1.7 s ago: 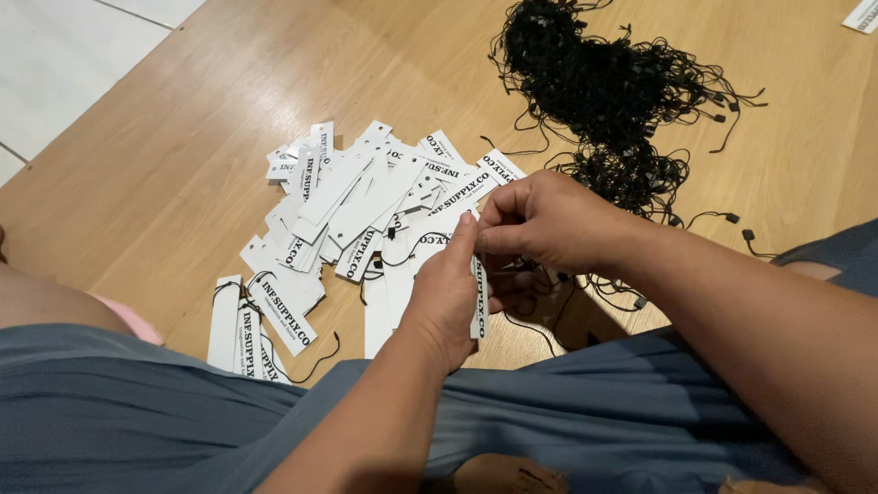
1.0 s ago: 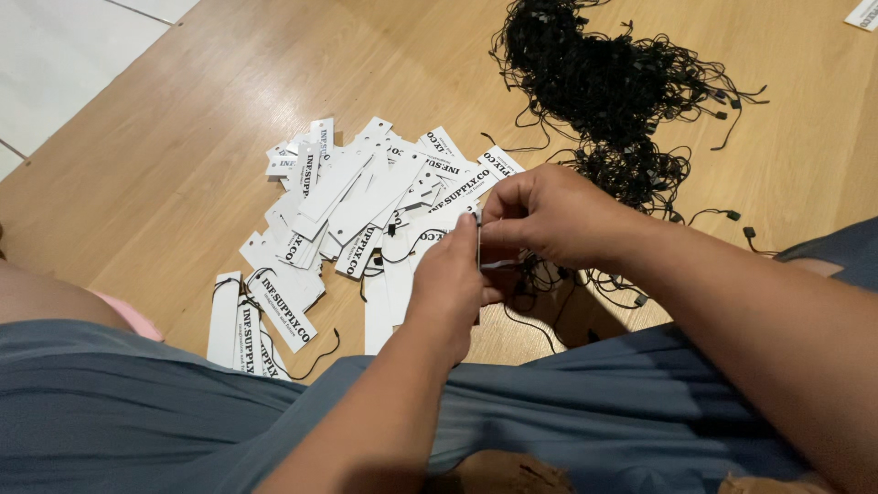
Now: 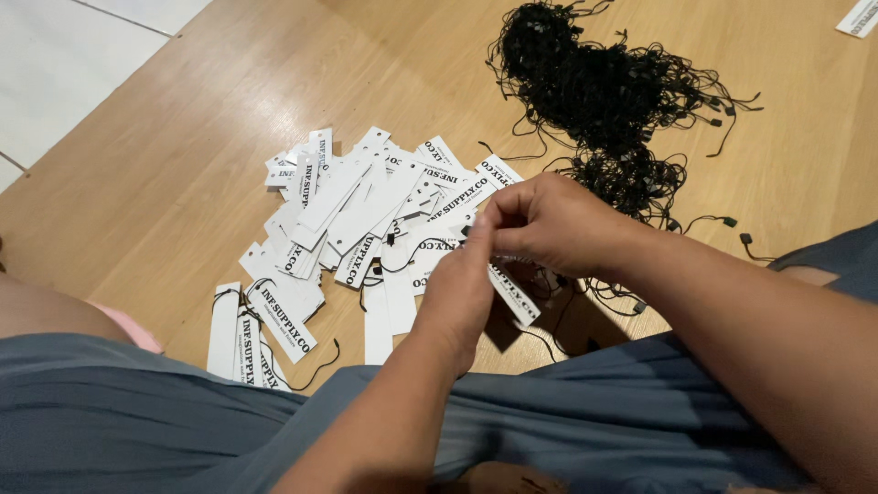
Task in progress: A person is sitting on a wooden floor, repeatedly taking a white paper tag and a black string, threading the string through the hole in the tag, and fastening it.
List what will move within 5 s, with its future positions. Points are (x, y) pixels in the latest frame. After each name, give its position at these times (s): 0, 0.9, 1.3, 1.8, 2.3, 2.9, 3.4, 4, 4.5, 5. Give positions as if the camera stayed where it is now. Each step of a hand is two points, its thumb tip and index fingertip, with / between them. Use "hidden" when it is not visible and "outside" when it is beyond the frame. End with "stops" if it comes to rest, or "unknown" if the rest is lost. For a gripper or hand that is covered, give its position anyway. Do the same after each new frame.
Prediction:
white paper tag: hidden hidden hidden hidden hidden hidden hidden (472, 238) (475, 222) (483, 271)
black string with clasp: hidden hidden (501, 225) (496, 234) hidden hidden hidden hidden (487, 209) (484, 207)
small tangle of black strings: (573, 284) (571, 265) (558, 280) stops
left hand: (479, 209)/(502, 256) (427, 267)/(400, 240) (492, 262)/(475, 220) (496, 253)/(496, 253) (470, 257)/(483, 243) (469, 248)/(446, 217) (494, 270)/(466, 233) (492, 245)/(486, 242) (476, 215)/(482, 219) (473, 212)/(473, 213)
right hand: (480, 250)/(483, 249) (568, 214)/(572, 200) (527, 229)/(532, 225) (509, 221)/(505, 226) (483, 251)/(464, 240) (510, 215)/(508, 218) (516, 220)/(502, 221) (499, 225)/(492, 225) (503, 205)/(493, 209) (480, 210)/(494, 217)

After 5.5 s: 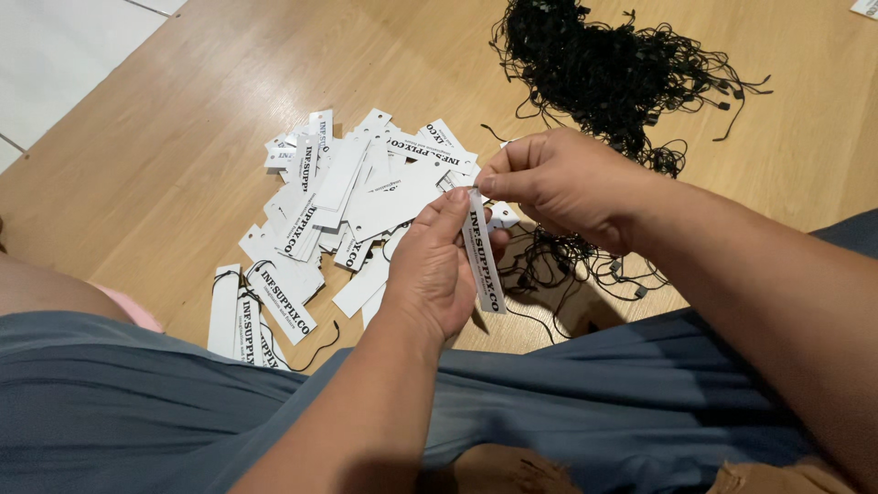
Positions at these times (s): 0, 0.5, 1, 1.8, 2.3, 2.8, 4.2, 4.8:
white paper tag: (484, 252) (480, 251) (496, 234) (472, 266) (492, 262) (487, 268) (535, 274) (499, 270)
left hand: (464, 190)/(465, 195) (467, 185)/(462, 198) (471, 188)/(477, 206) (472, 195)/(478, 212) (475, 199)/(480, 213) (471, 186)/(482, 200) (574, 243)/(564, 204) (464, 222)/(453, 180)
right hand: (474, 187)/(484, 194) (474, 195)/(479, 200) (482, 198)/(484, 200) (475, 211)/(472, 203) (466, 196)/(480, 206) (471, 211)/(475, 215) (525, 100)/(539, 105) (493, 226)/(488, 232)

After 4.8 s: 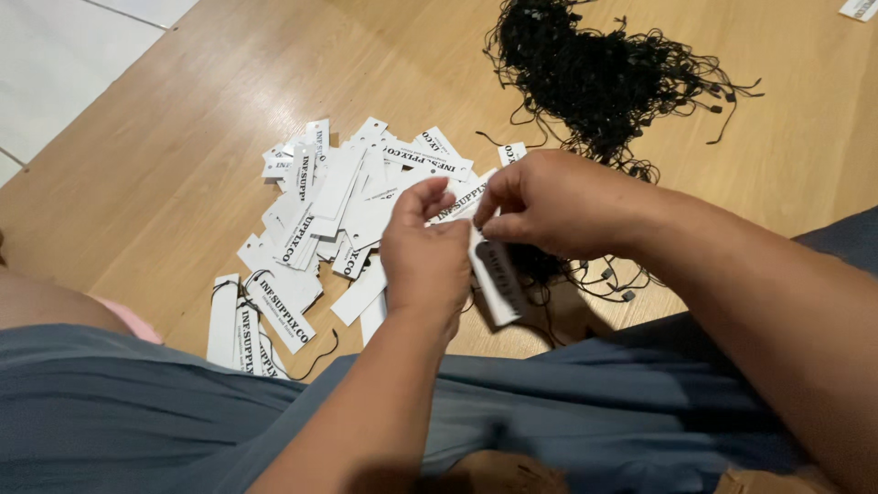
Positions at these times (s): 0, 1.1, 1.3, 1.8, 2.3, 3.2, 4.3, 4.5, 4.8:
white paper tag: (494, 274) (465, 276) (460, 268) (458, 283) (492, 268) (481, 258) (455, 252) (459, 256) (474, 279)
black string with clasp: hidden (498, 219) (479, 204) (481, 207) (486, 199) (473, 198) (452, 197) (452, 201) (460, 203)
left hand: (459, 227)/(448, 186) (484, 218)/(481, 221) (455, 199)/(465, 200) (479, 202)/(465, 198) (486, 201)/(479, 186) (468, 195)/(453, 175) (436, 178)/(440, 171) (432, 182)/(450, 171) (487, 189)/(467, 174)
right hand: (487, 231)/(483, 237) (529, 209)/(532, 220) (509, 203)/(507, 212) (494, 214)/(492, 216) (488, 213)/(499, 214) (486, 225)/(492, 225) (469, 213)/(479, 217) (461, 211)/(469, 216) (466, 236)/(471, 238)

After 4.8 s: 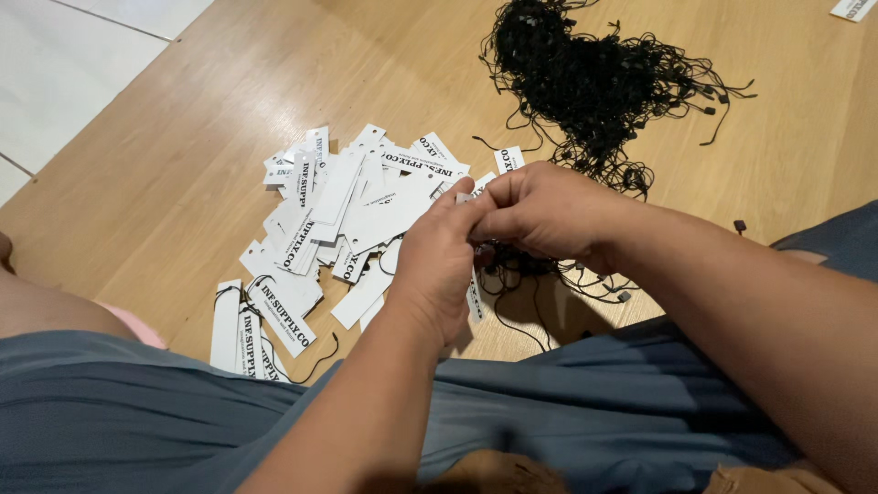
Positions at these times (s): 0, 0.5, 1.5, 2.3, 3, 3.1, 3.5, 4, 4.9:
white paper tag: (473, 281) (475, 257) (427, 314) hidden hidden hidden hidden hidden hidden
black string with clasp: (459, 206) (472, 209) (395, 262) hidden hidden hidden hidden hidden hidden
small tangle of black strings: (527, 261) (527, 261) (526, 243) (526, 249) (514, 257) (519, 253) (544, 244) (565, 228) (541, 246)
left hand: (485, 193)/(466, 179) (459, 180)/(475, 184) (406, 276)/(389, 271) (529, 268)/(522, 244) (525, 273)/(518, 215) (526, 274)/(526, 247) (503, 249)/(507, 248) (505, 251)/(501, 258) (438, 253)/(441, 268)
right hand: (465, 239)/(470, 241) (470, 210)/(480, 217) (542, 234)/(539, 225) (526, 241)/(519, 238) (526, 251)/(510, 254) (521, 258)/(505, 260) (585, 206)/(566, 210) (647, 142)/(628, 136) (592, 167)/(599, 182)

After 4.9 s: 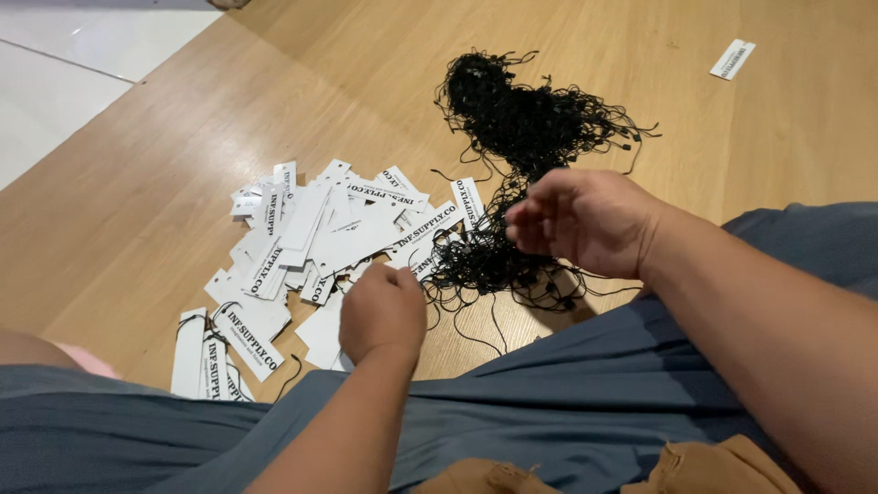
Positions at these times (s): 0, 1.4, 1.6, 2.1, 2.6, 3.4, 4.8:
white paper tag: hidden (444, 249) (442, 249) (464, 254) (399, 246) (423, 269) (458, 305)
small tangle of black strings: (491, 261) (488, 275) (484, 277) (503, 269) (512, 251) (514, 253) (526, 216)
left hand: (400, 274)/(403, 289) (444, 286)/(430, 245) (431, 267)/(427, 267) (448, 263)/(454, 270) (395, 251)/(399, 253) (416, 268)/(418, 253) (456, 259)/(447, 265)
right hand: (529, 192)/(535, 203) (484, 268)/(475, 265) (475, 275)/(467, 273) (467, 233)/(475, 234) (509, 218)/(514, 212) (496, 216)/(504, 204) (458, 262)/(462, 265)

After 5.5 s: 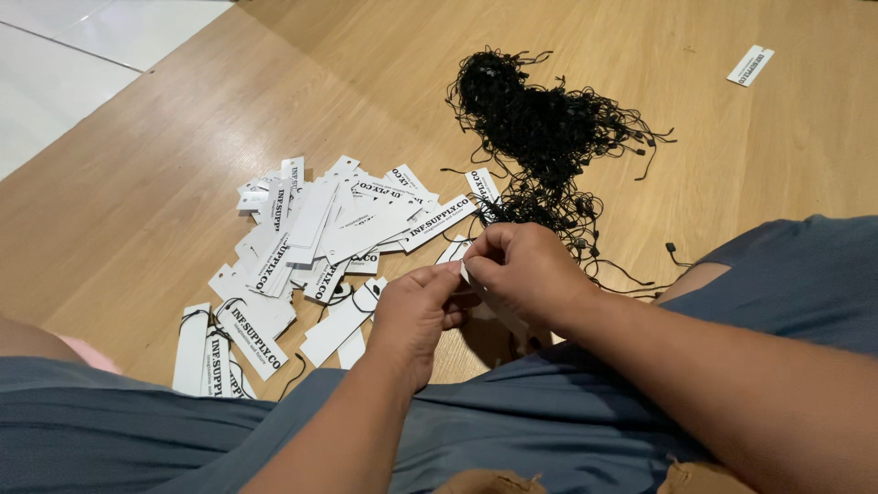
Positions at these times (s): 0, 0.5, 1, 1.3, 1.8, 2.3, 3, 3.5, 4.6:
white paper tag: (497, 305) (484, 312) (498, 327) (489, 307) (495, 321) (466, 316) (445, 335) (455, 319) (480, 326)
black string with clasp: hidden hidden hidden hidden hidden hidden (478, 254) (474, 234) (463, 278)
left hand: (465, 270)/(472, 268) (455, 274)/(457, 278) (445, 277)/(462, 280) (443, 274)/(454, 278) (455, 265)/(462, 267) (455, 248)/(487, 251) (464, 273)/(443, 279) (452, 273)/(449, 266) (455, 268)/(458, 264)
right hand: (473, 267)/(468, 268) (464, 275)/(458, 271) (450, 265)/(448, 246) (479, 266)/(469, 254) (469, 279)/(470, 276) (460, 258)/(458, 257) (490, 205)/(493, 214) (491, 222)/(493, 228) (470, 287)/(473, 291)

